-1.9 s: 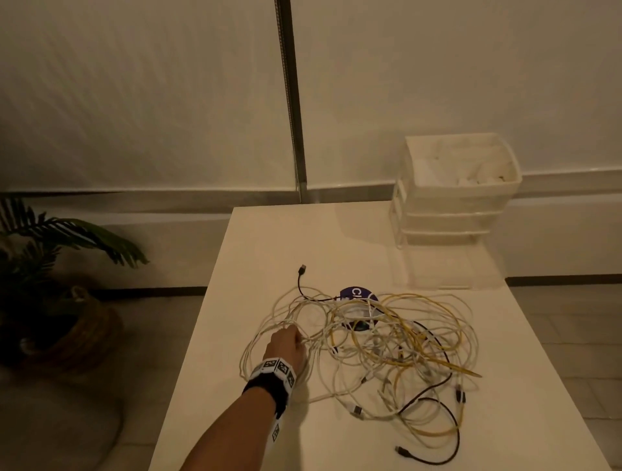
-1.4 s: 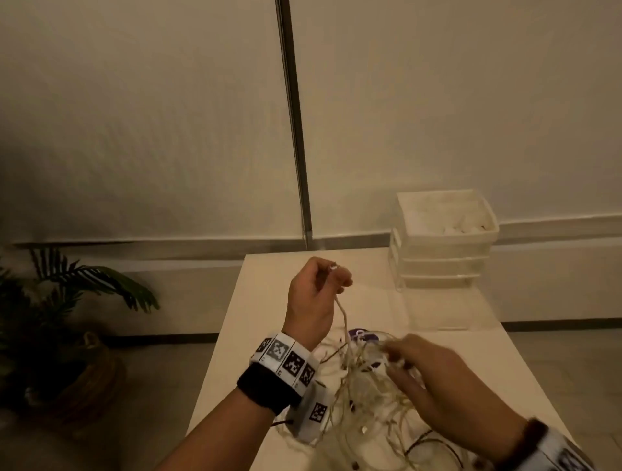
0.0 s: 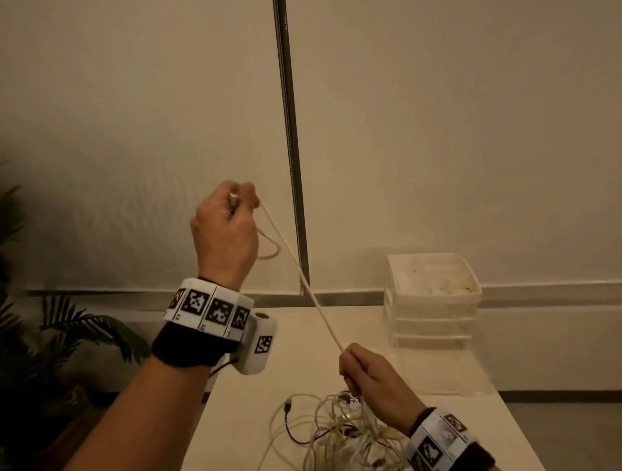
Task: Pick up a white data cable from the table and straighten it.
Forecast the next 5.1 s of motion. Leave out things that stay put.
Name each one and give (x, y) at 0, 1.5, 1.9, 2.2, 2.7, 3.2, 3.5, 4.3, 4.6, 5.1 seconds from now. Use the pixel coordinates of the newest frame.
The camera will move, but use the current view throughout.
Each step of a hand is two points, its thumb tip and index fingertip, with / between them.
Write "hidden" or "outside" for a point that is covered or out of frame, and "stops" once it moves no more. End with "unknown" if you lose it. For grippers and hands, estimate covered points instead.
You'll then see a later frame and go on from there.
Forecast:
white data cable: (303, 279) (377, 311) (353, 327) (375, 337) hidden hidden hidden outside outside outside
white data cable: hidden hidden hidden hidden outside outside outside outside outside (403, 358)
tangled pile of cables: (350, 437) (356, 439) outside stops
left hand: (251, 181)/(259, 195) (376, 315)/(372, 321) (352, 276)/(347, 286) (313, 262)/(321, 280) unknown
right hand: (342, 356)/(345, 378) (366, 331)/(358, 344) (369, 333)/(363, 360) (412, 395)/(400, 404) unknown

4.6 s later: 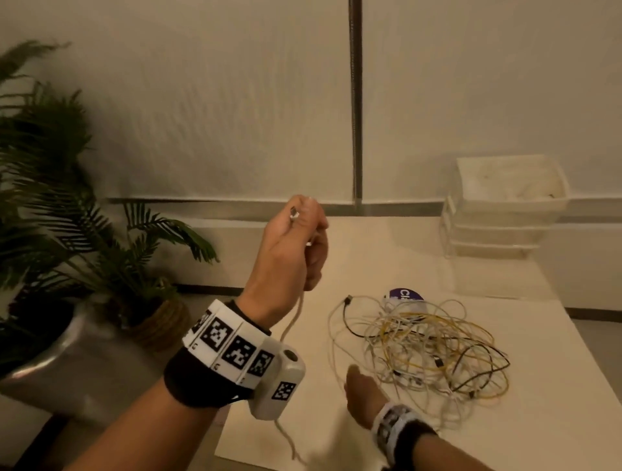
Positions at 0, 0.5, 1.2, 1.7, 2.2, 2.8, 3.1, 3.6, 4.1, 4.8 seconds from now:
white data cable: (280, 427) (340, 397) (365, 401) (384, 410) (370, 292) (436, 279) (378, 284) (397, 259) (313, 356) (323, 368)
white data cable: (335, 364) (480, 246) (431, 215) (459, 243) (459, 173) (446, 244) (457, 162) (415, 273) (376, 277) (431, 221)
left hand: (312, 201)/(322, 230) (450, 220)/(452, 240) (422, 164)/(438, 183) (510, 264)/(490, 283) (389, 192)/(421, 225) (510, 189)/(503, 222) (394, 188)/(416, 217) (392, 131)/(408, 162) (342, 149)/(350, 177) (328, 175)/(336, 196)
right hand: (352, 390)/(350, 376) (471, 205)/(449, 199) (492, 257)/(463, 236) (441, 201)/(420, 243) (502, 181)/(467, 168) (467, 199)/(438, 232) (472, 160)/(467, 149) (451, 317)/(436, 317) (441, 303)/(454, 335) (493, 232)/(509, 268)

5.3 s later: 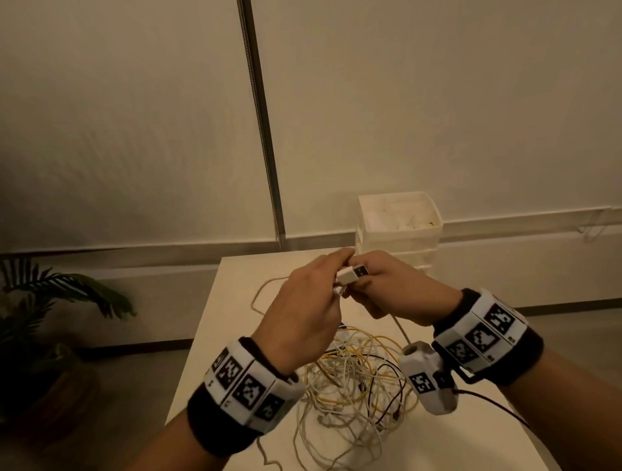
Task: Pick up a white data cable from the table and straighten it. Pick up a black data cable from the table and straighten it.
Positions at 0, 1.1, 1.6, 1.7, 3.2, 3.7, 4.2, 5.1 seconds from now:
white data cable: (263, 453) (271, 429) (233, 451) (257, 450) hidden (122, 400) (180, 357) (324, 391)
white data cable: (397, 322) (348, 253) (224, 261) (349, 306) hidden (136, 396) (191, 357) (328, 217)
black data cable: (381, 374) (381, 374) (381, 374) (381, 374) (381, 374) (381, 374) (381, 374) (356, 317)
left hand: (333, 279)/(359, 241) (292, 235)/(309, 239) (315, 273)/(364, 220) (328, 274)/(353, 268) unknown
right hand: (344, 277)/(350, 296) (360, 256)/(353, 279) (353, 275)/(348, 295) (357, 271)/(344, 289) unknown

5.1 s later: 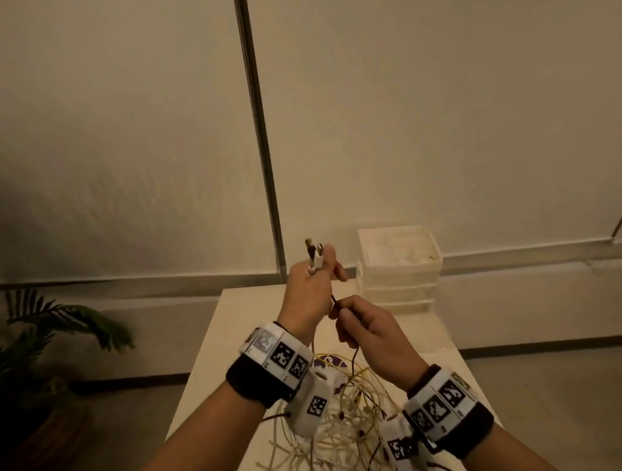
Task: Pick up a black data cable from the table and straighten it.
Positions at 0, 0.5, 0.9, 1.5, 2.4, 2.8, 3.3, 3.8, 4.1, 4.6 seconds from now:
white data cable: (312, 447) (233, 462) (248, 457) (239, 435) (239, 426) (253, 431) outside hidden hidden hidden
white data cable: (319, 260) (268, 441) (283, 433) (278, 405) (279, 409) (281, 418) (261, 465) hidden hidden hidden
black data cable: (354, 357) (334, 328) (350, 358) (326, 317) (243, 253) (310, 250) (331, 216) hidden hidden hidden
tangled pile of cables: (345, 427) (345, 427) (330, 420) (332, 414) (337, 399) (345, 452) stops
left hand: (330, 243)/(345, 279) (275, 197)/(286, 249) (340, 271)/(323, 271) (281, 220)/(280, 246) (308, 262)/(317, 258) (255, 224)/(270, 208) (254, 273)/(277, 263) unknown
right hand: (341, 308)/(333, 319) (344, 333)/(347, 350) (328, 286)/(312, 295) (326, 339)/(327, 352) (335, 290)/(329, 301) (333, 335)/(334, 353) (353, 359)/(356, 384) unknown

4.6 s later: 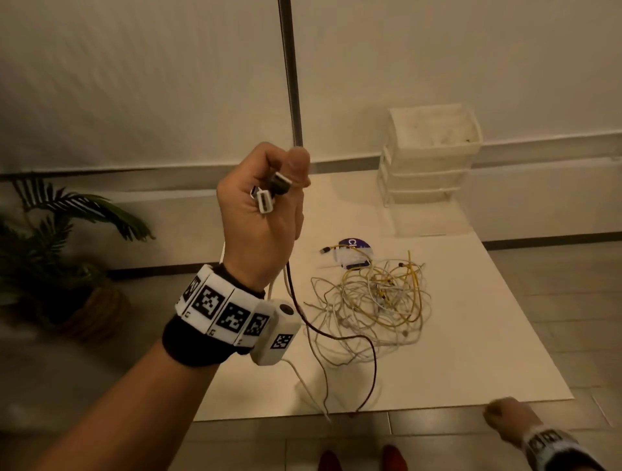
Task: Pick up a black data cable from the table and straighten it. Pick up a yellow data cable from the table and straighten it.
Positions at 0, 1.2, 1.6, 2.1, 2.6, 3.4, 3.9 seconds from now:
white data cable: hidden (314, 243) (286, 154) (342, 150) (382, 173) (352, 371) (344, 352)
white data cable: hidden (318, 229) (320, 269) (352, 155) (391, 175) (388, 364) (378, 344)
black data cable: hidden (336, 229) (335, 267) (373, 239) (395, 271) (409, 348) (396, 304)
yellow data cable: (413, 296) (413, 296) (383, 245) (412, 227) (426, 260) (466, 274) (433, 176)

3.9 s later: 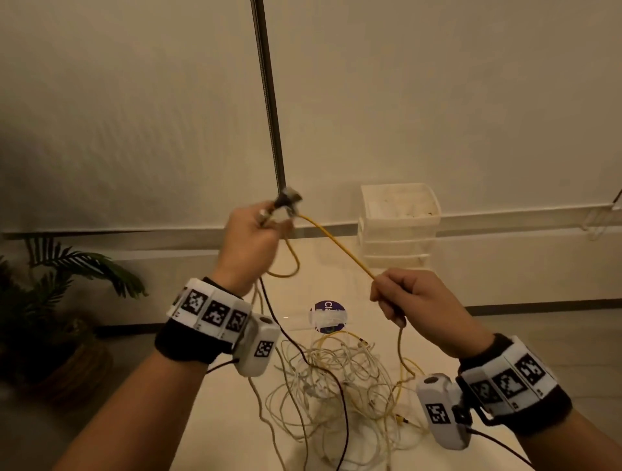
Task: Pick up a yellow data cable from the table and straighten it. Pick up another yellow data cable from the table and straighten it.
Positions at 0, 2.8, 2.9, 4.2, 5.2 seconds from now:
white data cable: (261, 413) hidden (303, 442) (286, 446) (284, 395)
white data cable: (294, 406) hidden (314, 452) (300, 446) (295, 395)
black data cable: (316, 367) hidden (339, 404) (316, 426) (317, 374)
yellow data cable: (350, 254) hidden (309, 395) (307, 332) (302, 302)
yellow data cable: (364, 398) (364, 398) (364, 398) (355, 316) (329, 269)

